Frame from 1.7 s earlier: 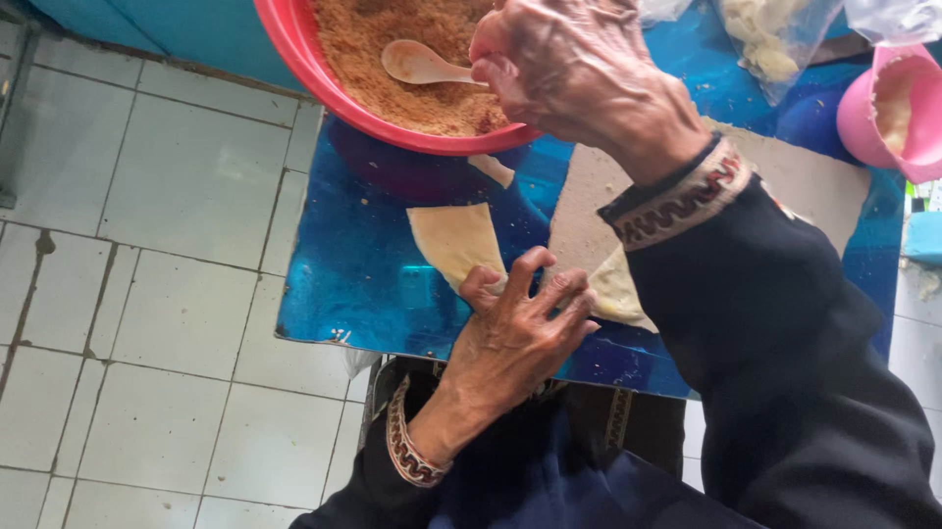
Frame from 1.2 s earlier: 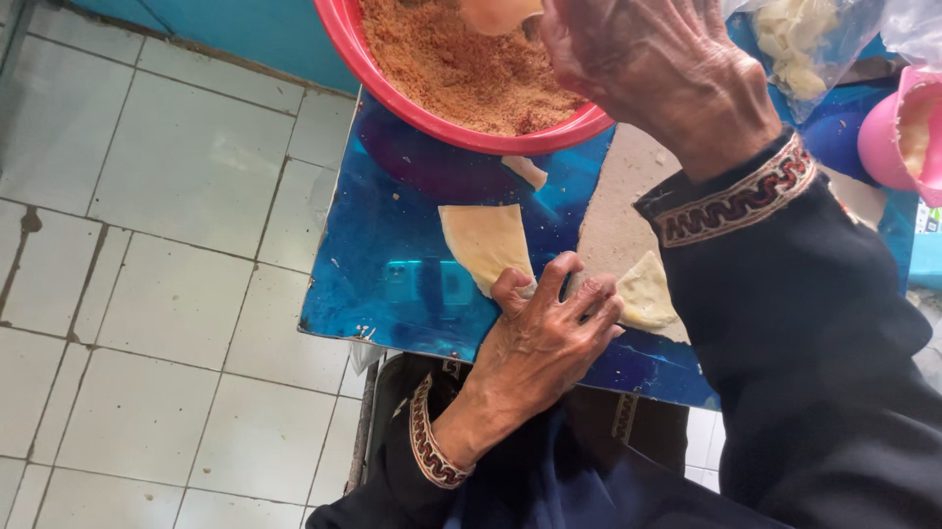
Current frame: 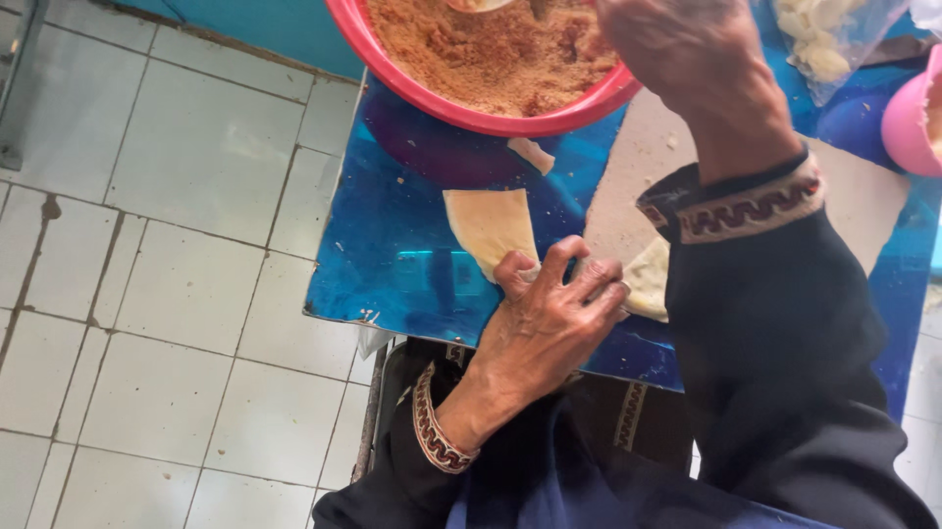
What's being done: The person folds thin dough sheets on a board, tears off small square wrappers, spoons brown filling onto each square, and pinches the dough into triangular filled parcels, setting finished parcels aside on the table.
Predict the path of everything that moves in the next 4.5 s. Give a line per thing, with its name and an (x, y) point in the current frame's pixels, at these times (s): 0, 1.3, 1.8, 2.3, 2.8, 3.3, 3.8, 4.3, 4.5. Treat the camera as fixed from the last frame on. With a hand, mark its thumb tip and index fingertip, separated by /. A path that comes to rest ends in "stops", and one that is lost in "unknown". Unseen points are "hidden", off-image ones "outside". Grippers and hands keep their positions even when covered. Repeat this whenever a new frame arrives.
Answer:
white plastic spoon: (480, 4) (703, 286) (762, 207) (669, 114) (595, 40) (697, 281) (707, 278) (511, 78) (511, 78)
right hand: (646, 14)/(653, 32) (750, 326)/(738, 306) (828, 244)/(810, 221) (572, 38)/(568, 36) (725, 63)/(713, 67) (735, 309)/(734, 294) (752, 303)/(749, 290) (689, 145)/(695, 128) (718, 240)/(726, 228)

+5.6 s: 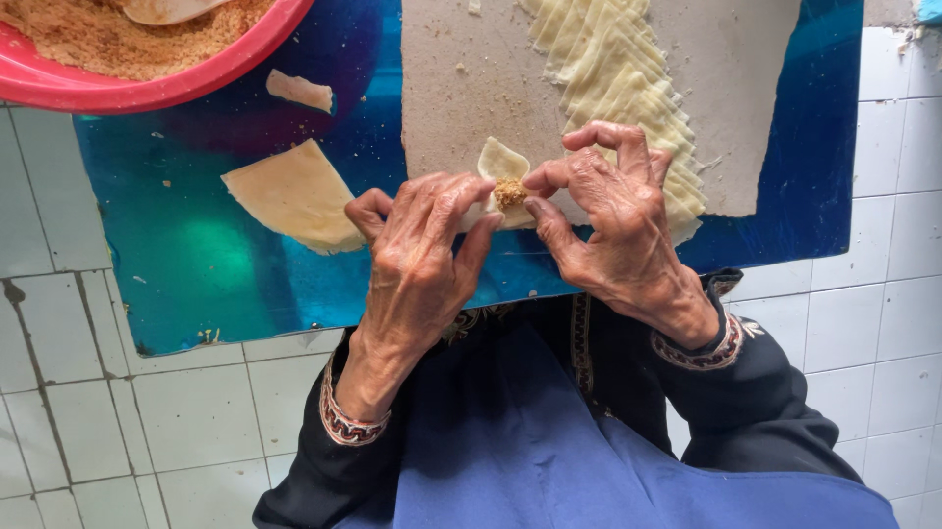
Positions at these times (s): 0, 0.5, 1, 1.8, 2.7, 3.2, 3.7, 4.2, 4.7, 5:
small dough wrapper: (506, 188) (496, 190) (500, 188) (502, 179) (496, 159) (493, 160) (495, 158) stops
left hand: (498, 217)/(488, 183) (451, 213)/(459, 166) (476, 225)/(469, 201) (488, 221)/(491, 199) (489, 187)/(488, 174) (488, 197)/(492, 177) (490, 179)/(488, 171) (480, 183)/(488, 156) (476, 174)/(475, 160) (459, 175)/(471, 153)
right hand: (531, 207)/(533, 186) (537, 210)/(526, 186) (520, 208)/(532, 186) (521, 210)/(506, 189) (510, 180)/(500, 169) (507, 179)/(508, 163) (508, 184)/(514, 165) (506, 179)/(517, 163) (504, 171)/(500, 154) (502, 168)/(511, 155)

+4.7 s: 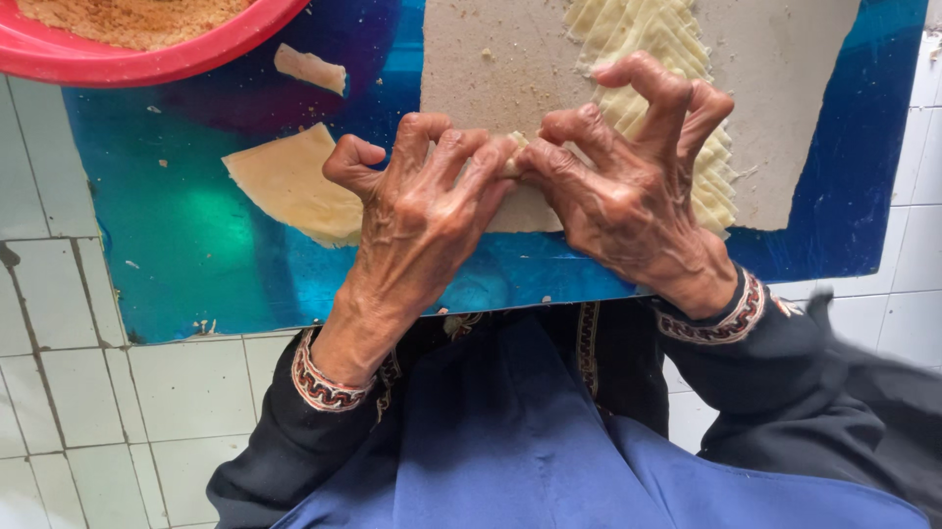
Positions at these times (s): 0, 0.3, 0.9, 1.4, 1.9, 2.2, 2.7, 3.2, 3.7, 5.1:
small dough wrapper: (515, 154) (516, 147) (522, 143) (516, 109) (387, 95) (381, 99) (372, 106) stops
small dough wrapper: hidden hidden hidden hidden (665, 242) (665, 242) (660, 241) (736, 206) (737, 51) (516, 188)
left hand: (496, 171)/(496, 156) (478, 171)/(493, 148) (474, 172)/(484, 130) (464, 149)/(472, 112) (366, 115)/(357, 76) (467, 146)/(477, 113) (583, 258)/(622, 238) (582, 262)/(625, 241) (604, 264)/(641, 236) (487, 215)/(469, 211)
right hand: (527, 169)/(524, 151) (524, 166)/(536, 152) (554, 157)/(535, 137) (540, 156)/(535, 71) (690, 259)/(693, 246) (652, 269)/(673, 260) (654, 260)/(674, 251) (763, 211)/(769, 202) (774, 47)/(784, 32) outside

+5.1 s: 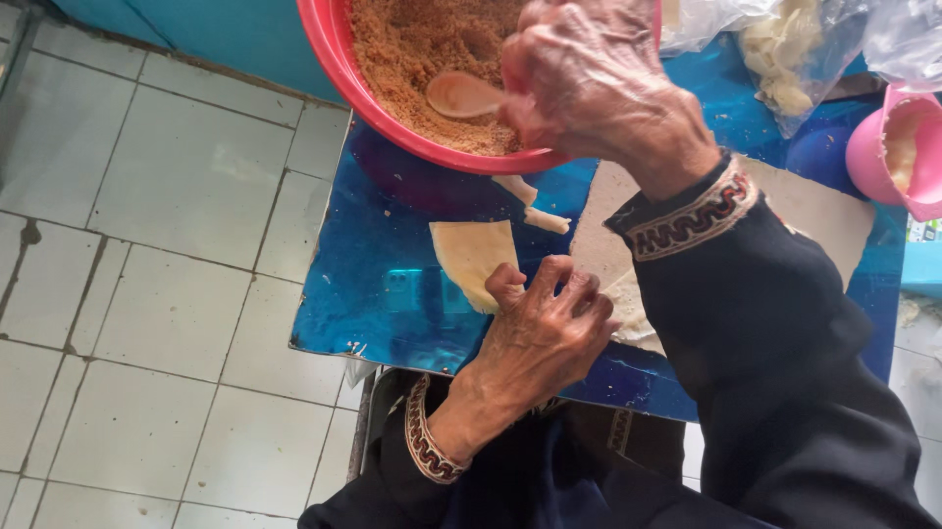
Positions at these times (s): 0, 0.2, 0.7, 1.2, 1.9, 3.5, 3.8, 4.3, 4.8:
white plastic spoon: (477, 97) (494, 55) (503, 83) (664, 215) (664, 306) hidden hidden hidden hidden
left hand: (608, 321)/(594, 314) (610, 321)/(595, 309) (602, 317)/(596, 310) (597, 322)/(597, 312) (599, 323)/(603, 310) (595, 318)/(590, 288) (586, 334)/(580, 307) (594, 319)/(597, 310) (595, 318)/(600, 311)
right hand: (517, 100)/(529, 89) (557, 34)/(557, 30) (555, 52)/(544, 65) (737, 214)/(718, 213) (708, 319)/(692, 305) (668, 219)/(677, 199) (677, 317)/(683, 310) (659, 324)/(671, 324) (665, 324)/(672, 323)

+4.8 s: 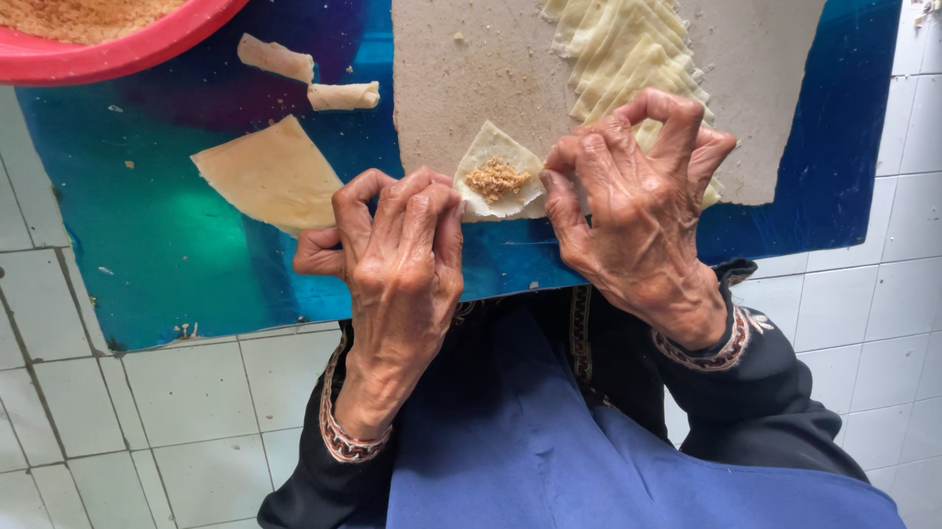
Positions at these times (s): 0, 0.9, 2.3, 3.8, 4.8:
small dough wrapper: (497, 176) (485, 181) (488, 174) (481, 153) (489, 154)
left hand: (456, 202)/(450, 195) (442, 208)/(436, 202) (468, 207)/(476, 186) (462, 185)/(468, 169) (452, 190)/(466, 167)
right hand: (558, 177)/(563, 174) (524, 200)/(527, 176) (524, 200)/(515, 181) (512, 180)/(505, 156) (505, 179)/(504, 159)

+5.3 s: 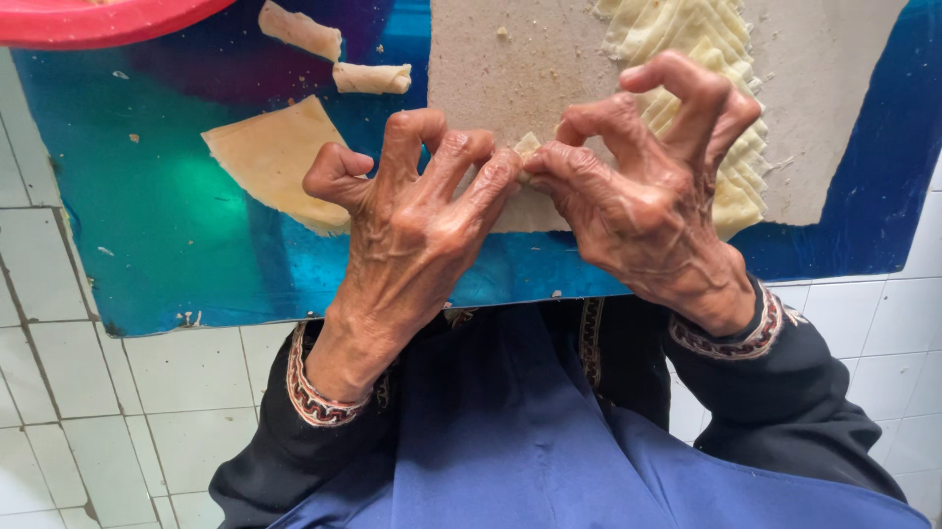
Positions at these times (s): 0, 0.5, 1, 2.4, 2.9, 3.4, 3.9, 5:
small dough wrapper: (525, 151) (528, 146) (543, 142) (471, 189) (544, 204) (533, 180) (541, 178) (545, 170)
left hand: (483, 183)/(493, 158) (467, 173)/(495, 135) (481, 184)/(500, 121) (468, 211)/(445, 194) (529, 231)/(531, 189) (501, 190)/(518, 164) (497, 194)/(520, 173) (496, 202)/(525, 171)
right hand: (532, 178)/(538, 158) (552, 158)/(551, 148) (581, 157)/(579, 110) (644, 267)/(659, 253) (546, 218)/(564, 190) (552, 187)/(554, 169) (547, 155)/(561, 151) (562, 179)/(564, 169)

